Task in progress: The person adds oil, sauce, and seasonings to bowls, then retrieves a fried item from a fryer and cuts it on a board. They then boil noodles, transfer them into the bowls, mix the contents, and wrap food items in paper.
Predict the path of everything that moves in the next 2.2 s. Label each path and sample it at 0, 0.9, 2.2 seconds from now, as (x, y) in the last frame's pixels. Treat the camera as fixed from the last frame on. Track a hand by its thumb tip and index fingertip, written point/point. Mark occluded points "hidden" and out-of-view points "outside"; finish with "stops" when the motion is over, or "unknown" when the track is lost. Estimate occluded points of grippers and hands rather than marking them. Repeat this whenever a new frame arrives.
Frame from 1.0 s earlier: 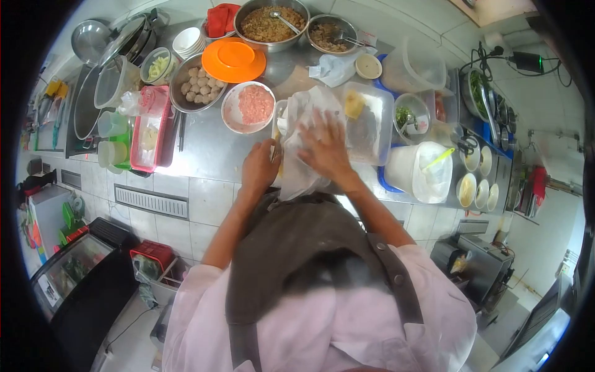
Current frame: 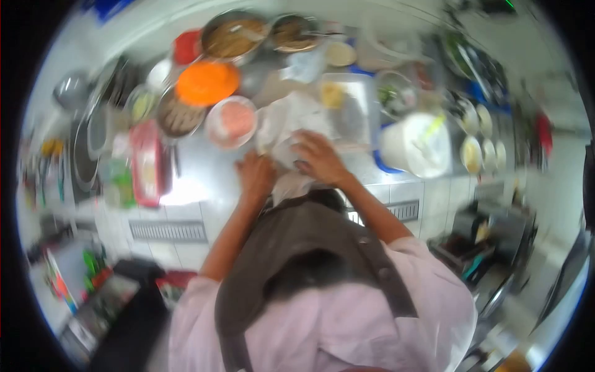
white paper-covered tray of food: (291, 138) (297, 134) (306, 215)
left hand: (269, 167)/(265, 164) (208, 169)/(207, 163) (329, 240)/(308, 221)
right hand: (299, 165)/(294, 148) (286, 160)/(281, 141) (355, 223)/(338, 215)

